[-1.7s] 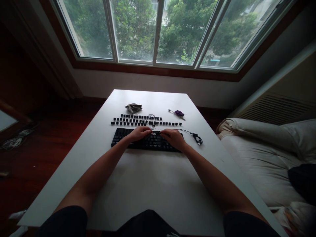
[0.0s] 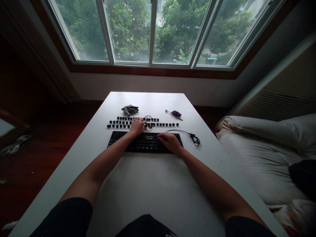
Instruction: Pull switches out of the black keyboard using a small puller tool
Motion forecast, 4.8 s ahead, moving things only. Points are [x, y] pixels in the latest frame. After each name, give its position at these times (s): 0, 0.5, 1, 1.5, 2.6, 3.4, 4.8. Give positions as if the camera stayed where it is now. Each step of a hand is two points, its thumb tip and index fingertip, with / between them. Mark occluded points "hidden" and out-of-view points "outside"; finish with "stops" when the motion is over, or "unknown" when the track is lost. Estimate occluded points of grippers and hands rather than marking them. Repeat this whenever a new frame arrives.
black keycap puller with wire loops: [156, 137] [159, 136] [159, 136] [159, 136] [161, 135] [151, 130] [154, 131]
left hand: [145, 127]/[147, 125] [145, 127]/[146, 126] [144, 127]/[144, 125] [144, 127]/[144, 125] [141, 129]/[142, 128] [143, 134]/[144, 133] [145, 134]/[147, 132]
right hand: [159, 138]/[157, 137] [161, 137]/[158, 136] [160, 138]/[158, 136] [160, 138]/[158, 136] [160, 135]/[161, 134] [150, 128]/[152, 128] [157, 128]/[157, 130]

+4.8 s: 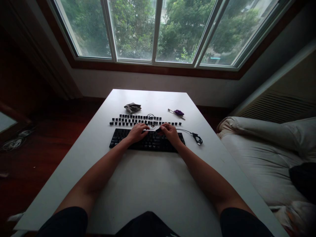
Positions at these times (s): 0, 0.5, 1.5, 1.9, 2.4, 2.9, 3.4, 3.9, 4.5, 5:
black keycap puller with wire loops: [157, 130] [158, 129] [167, 125] [168, 125] [166, 126] [166, 126] [166, 127] [166, 126] [166, 126] [164, 124]
left hand: [148, 132]/[150, 130] [152, 132]/[154, 134] [150, 128]/[153, 129] [151, 134]/[153, 132] [152, 131]/[155, 128] [153, 129]/[157, 127] [150, 125]/[152, 121] stops
right hand: [161, 126]/[161, 128] [162, 128]/[160, 128] [171, 122]/[169, 124] [173, 121]/[171, 123] [171, 122]/[169, 125] [170, 123]/[169, 125] [171, 123]/[169, 125] [171, 123]/[169, 125] [170, 122]/[169, 124] [165, 126]/[166, 122]

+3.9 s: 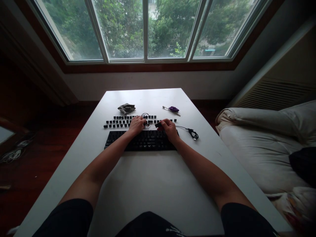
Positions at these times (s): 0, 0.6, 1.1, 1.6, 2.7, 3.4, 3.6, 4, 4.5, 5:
black keycap puller with wire loops: [158, 125] [158, 124] [155, 123] [153, 127] [153, 132] [154, 128] [156, 126] [160, 124] stops
black keycap: hidden hidden hidden hidden hidden hidden [149, 129] [149, 126] [151, 123] hidden
left hand: [144, 126]/[147, 124] [144, 126]/[145, 124] [145, 126]/[145, 123] [143, 131]/[145, 130] [143, 138]/[146, 135] [148, 133]/[152, 133] [147, 129]/[151, 131] [150, 127]/[151, 125] [152, 125]/[152, 124] [151, 125]/[151, 123]
right hand: [162, 121]/[161, 123] [162, 121]/[161, 122] [156, 125]/[158, 121] [153, 127]/[153, 124] [154, 132]/[155, 130] [156, 129]/[157, 128] [159, 126]/[160, 125] [162, 123]/[164, 123] [164, 122]/[166, 121] [164, 122]/[166, 120]

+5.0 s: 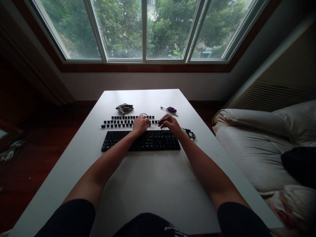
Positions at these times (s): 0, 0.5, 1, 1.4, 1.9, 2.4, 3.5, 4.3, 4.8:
black keycap puller with wire loops: [160, 123] [152, 127] [148, 131] [151, 133] [149, 132] [149, 132] [159, 126] [155, 122] [155, 122]
left hand: [149, 125]/[149, 123] [146, 134]/[148, 134] [146, 136]/[148, 136] [146, 137]/[148, 136] [146, 137]/[148, 136] [145, 137]/[148, 136] [146, 137]/[147, 136] [149, 130]/[152, 130] [147, 127]/[151, 128]
right hand: [162, 122]/[163, 120] [152, 127]/[152, 126] [151, 134]/[150, 133] [154, 134]/[154, 133] [151, 133]/[151, 132] [152, 134]/[151, 133] [160, 127]/[160, 125] [156, 123]/[158, 121] [157, 122]/[159, 121]

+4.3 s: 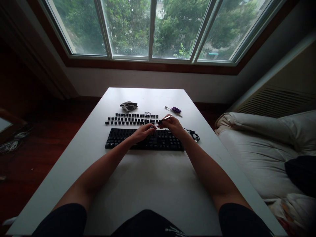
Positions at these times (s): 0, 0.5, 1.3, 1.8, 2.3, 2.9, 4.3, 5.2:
black keycap puller with wire loops: [161, 121] [161, 121] [169, 115] [174, 113] [176, 112] [175, 112] [165, 124] [165, 132]
black keycap: [153, 127] [152, 128] [152, 124] [155, 119] [158, 121] [158, 122] hidden hidden
left hand: [154, 129]/[157, 129] [152, 126]/[157, 127] [151, 126]/[152, 121] [157, 122]/[158, 119] [159, 123]/[161, 122] [159, 125]/[159, 123] [157, 123]/[157, 121] [156, 132]/[158, 131]
right hand: [163, 122]/[164, 121] [164, 121]/[165, 120] [171, 116]/[173, 114] [176, 113]/[178, 112] [179, 112]/[179, 111] [178, 113]/[179, 112] [166, 125]/[166, 123] [167, 134]/[168, 133]

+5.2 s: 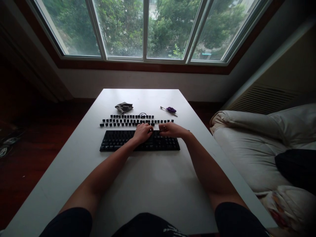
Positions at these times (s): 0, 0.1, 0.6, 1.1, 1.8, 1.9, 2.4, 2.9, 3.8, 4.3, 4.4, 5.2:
black keycap puller with wire loops: [159, 132] [160, 132] [162, 127] [162, 126] [166, 126] [167, 126] [168, 126] [167, 126] [161, 129] [161, 132] [163, 132] [167, 126]
black keycap: hidden hidden [154, 130] [157, 129] [158, 122] [158, 122] [157, 123] hidden hidden hidden hidden hidden
left hand: [152, 132]/[153, 131] [152, 133]/[153, 132] [153, 133]/[158, 130] [155, 130]/[160, 130] [157, 125]/[159, 123] [158, 125]/[160, 123] [157, 125]/[159, 123] [158, 125]/[158, 123] [156, 128]/[156, 128] [155, 131]/[156, 130] [155, 131]/[156, 131] [160, 131]/[163, 129]
right hand: [162, 135]/[163, 134] [162, 135]/[163, 133] [163, 129]/[166, 127] [164, 128]/[165, 127] [169, 129]/[169, 127] [170, 129]/[170, 127] [170, 129]/[171, 126] [169, 128]/[170, 126] [162, 129]/[162, 127] [165, 135]/[163, 134] [166, 135]/[166, 133] [169, 128]/[170, 126]

